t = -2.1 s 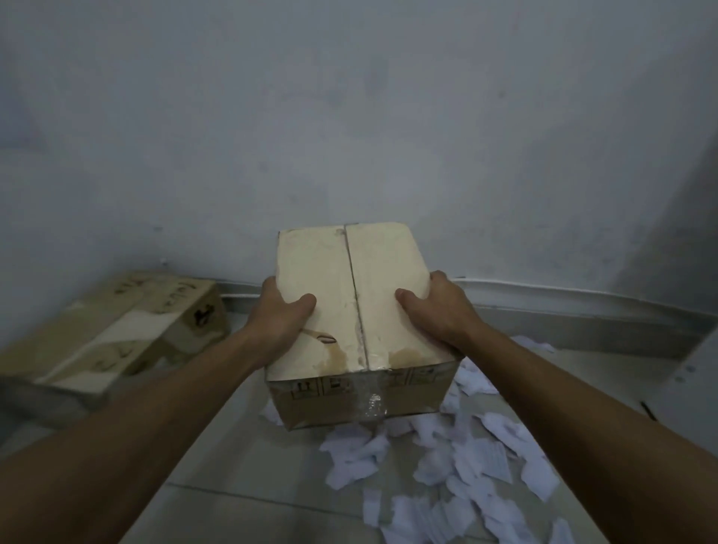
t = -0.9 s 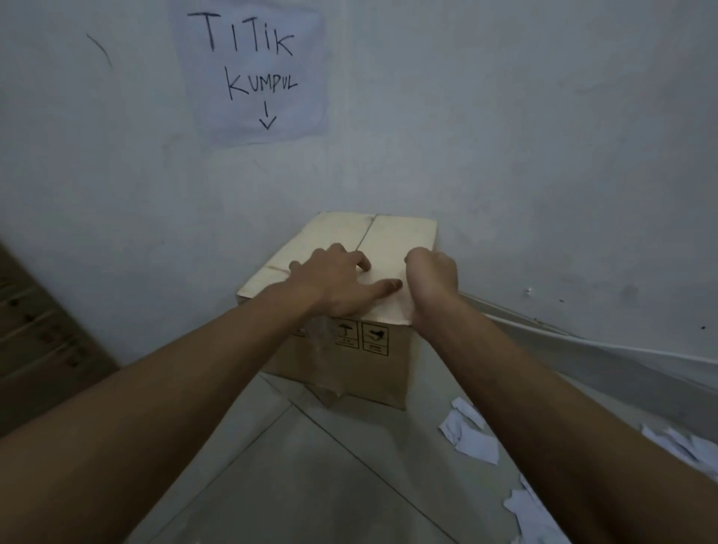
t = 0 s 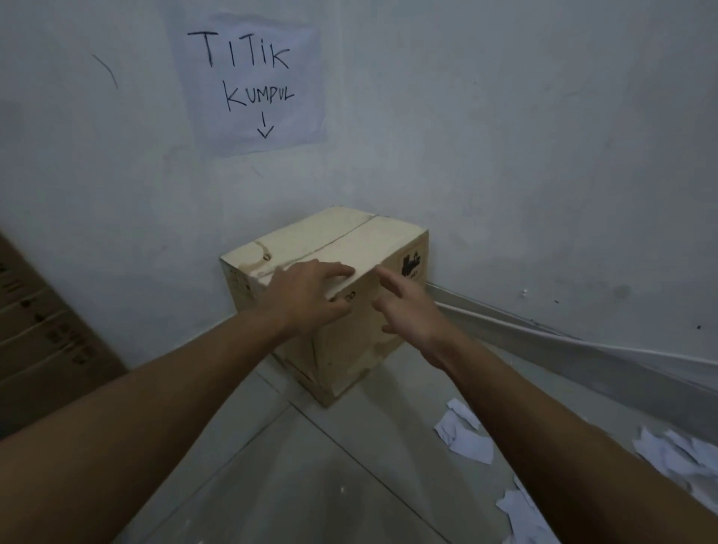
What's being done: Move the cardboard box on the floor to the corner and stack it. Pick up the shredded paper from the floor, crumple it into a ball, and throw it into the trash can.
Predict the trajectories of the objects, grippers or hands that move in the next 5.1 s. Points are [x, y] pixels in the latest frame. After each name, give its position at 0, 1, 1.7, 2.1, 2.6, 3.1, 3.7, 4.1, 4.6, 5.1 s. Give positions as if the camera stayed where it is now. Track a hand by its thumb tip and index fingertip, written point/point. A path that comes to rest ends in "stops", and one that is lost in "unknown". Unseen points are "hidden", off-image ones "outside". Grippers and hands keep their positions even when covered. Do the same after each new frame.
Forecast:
cardboard box with pale top: [328, 275] [326, 265] [346, 253] stops
bunch of torn white paper: [477, 443] [477, 443] [477, 443] [477, 443] [477, 443] [565, 408] [596, 423] [615, 451] [601, 448] [598, 457]
left hand: [352, 303]/[353, 269] [330, 292]/[300, 246] [334, 297]/[332, 261] [409, 343]/[411, 341] [490, 434]/[491, 424] [490, 410]/[465, 381] [520, 448]/[509, 415] [536, 460]/[530, 426] [542, 458]/[533, 444] [536, 476]/[535, 450]
right hand: [373, 296]/[354, 264] [337, 306]/[348, 270] [367, 314]/[366, 293] [446, 356]/[434, 354] [525, 435]/[521, 423] [519, 418]/[513, 403] [565, 424]/[568, 413] [538, 513]/[553, 442] [518, 469]/[536, 442] [524, 539]/[552, 450]

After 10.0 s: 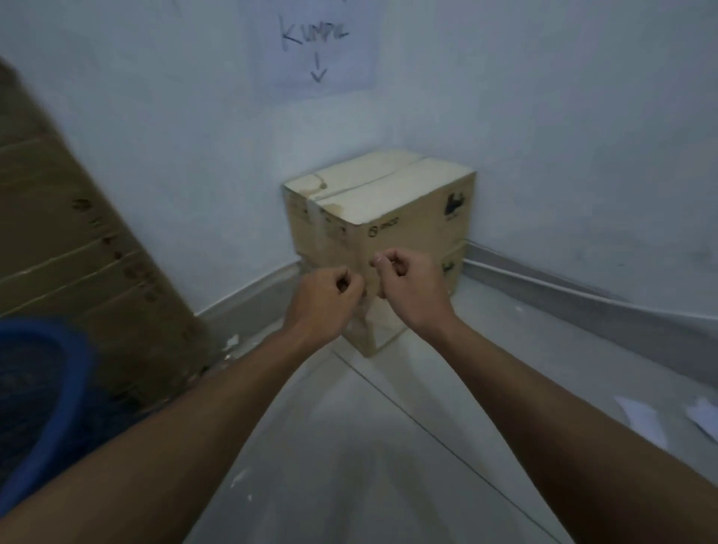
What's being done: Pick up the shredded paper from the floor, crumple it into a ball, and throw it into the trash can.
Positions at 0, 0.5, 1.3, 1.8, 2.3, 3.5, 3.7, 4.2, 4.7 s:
bunch of torn white paper: hidden outside outside outside outside [691, 477] [674, 478] [673, 479] [682, 394]
left hand: [356, 276]/[353, 302] [552, 385]/[556, 396] [652, 486]/[641, 445] [717, 458]/[683, 414] outside/[689, 411] [675, 474]/[686, 453] [667, 448]/[661, 453] [676, 436]/[673, 440] [678, 351]/[687, 369]
right hand: [378, 254]/[372, 271] [591, 388]/[581, 401] [653, 510]/[662, 484] outside outside [651, 477]/[685, 431] [654, 473]/[671, 455] [673, 466]/[679, 458] [694, 398]/[697, 398]

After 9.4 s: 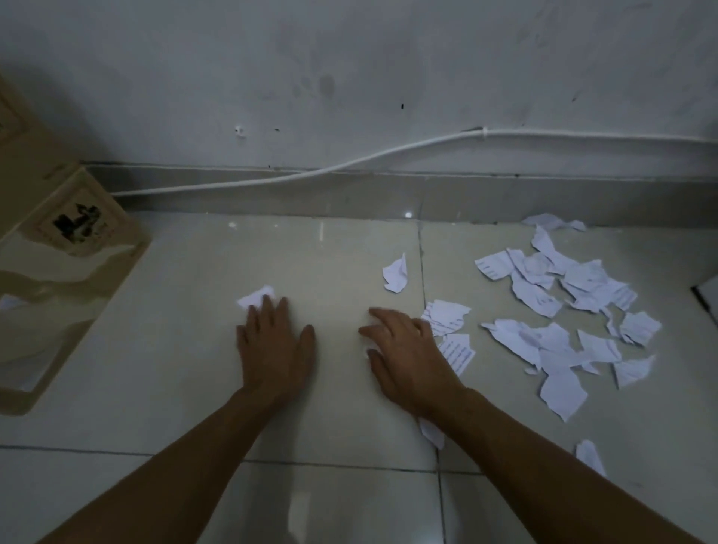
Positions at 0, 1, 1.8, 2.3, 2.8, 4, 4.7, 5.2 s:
bunch of torn white paper: [533, 331] [585, 374] [551, 260] [549, 278] [543, 352] [499, 470] [499, 448] [492, 464]
left hand: [306, 324]/[279, 297] [481, 336]/[470, 310] [480, 294]/[472, 289] [480, 290]/[463, 276] [457, 315]/[453, 303] [382, 328]/[397, 331] [443, 409]/[413, 348] [426, 399]/[421, 364]
right hand: [372, 352]/[364, 329] [530, 299]/[519, 287] [533, 229]/[547, 214] [504, 257]/[504, 248] [482, 319]/[482, 303] [393, 438]/[413, 366] [451, 350]/[451, 323] [420, 478]/[434, 368]

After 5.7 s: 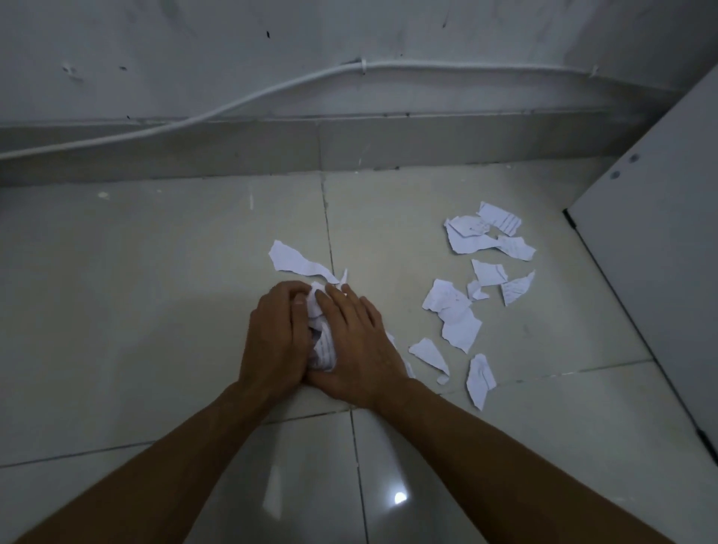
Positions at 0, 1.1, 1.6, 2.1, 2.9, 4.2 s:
bunch of torn white paper: [321, 334] [279, 294] outside hidden hidden hidden
left hand: [304, 303]/[297, 293] [261, 267]/[272, 278] outside unknown
right hand: [294, 365]/[318, 293] [267, 285]/[274, 283] outside unknown

